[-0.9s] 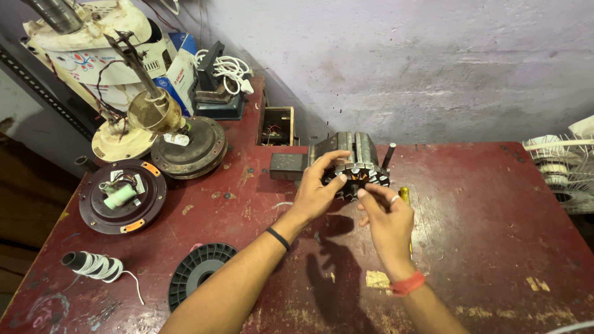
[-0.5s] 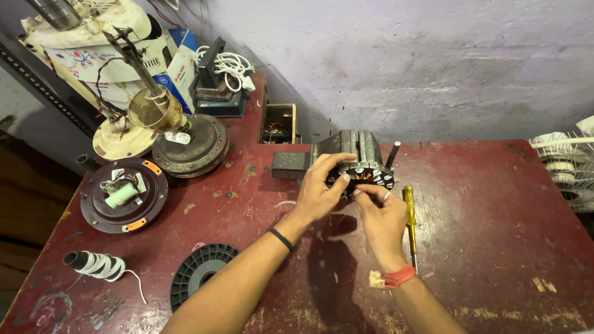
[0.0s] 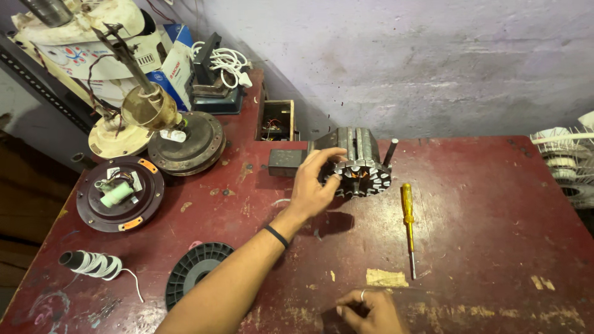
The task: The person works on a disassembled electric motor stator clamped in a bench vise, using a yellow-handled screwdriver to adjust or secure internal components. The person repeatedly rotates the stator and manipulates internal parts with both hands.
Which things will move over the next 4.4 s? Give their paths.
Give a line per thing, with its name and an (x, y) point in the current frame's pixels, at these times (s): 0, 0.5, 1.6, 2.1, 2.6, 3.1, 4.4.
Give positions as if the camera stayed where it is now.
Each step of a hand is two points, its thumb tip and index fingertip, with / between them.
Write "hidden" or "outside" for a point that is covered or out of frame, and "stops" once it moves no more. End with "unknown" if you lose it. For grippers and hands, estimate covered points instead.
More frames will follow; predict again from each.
yellow-handled screwdriver: (408, 223) (408, 223) (413, 223) (400, 218) (396, 227) (469, 157) (359, 166)
left hand: (335, 176)/(343, 152) (347, 184)/(349, 160) (359, 180)/(350, 156) (361, 189)/(352, 166) (355, 191)/(347, 165) (355, 187)/(343, 165) (354, 187)/(345, 157)
right hand: (339, 308)/(337, 302) (399, 253)/(414, 240) (406, 248)/(419, 236) (398, 245)/(406, 238) (408, 254)/(413, 244) (453, 165)/(450, 163) (353, 175)/(356, 166)

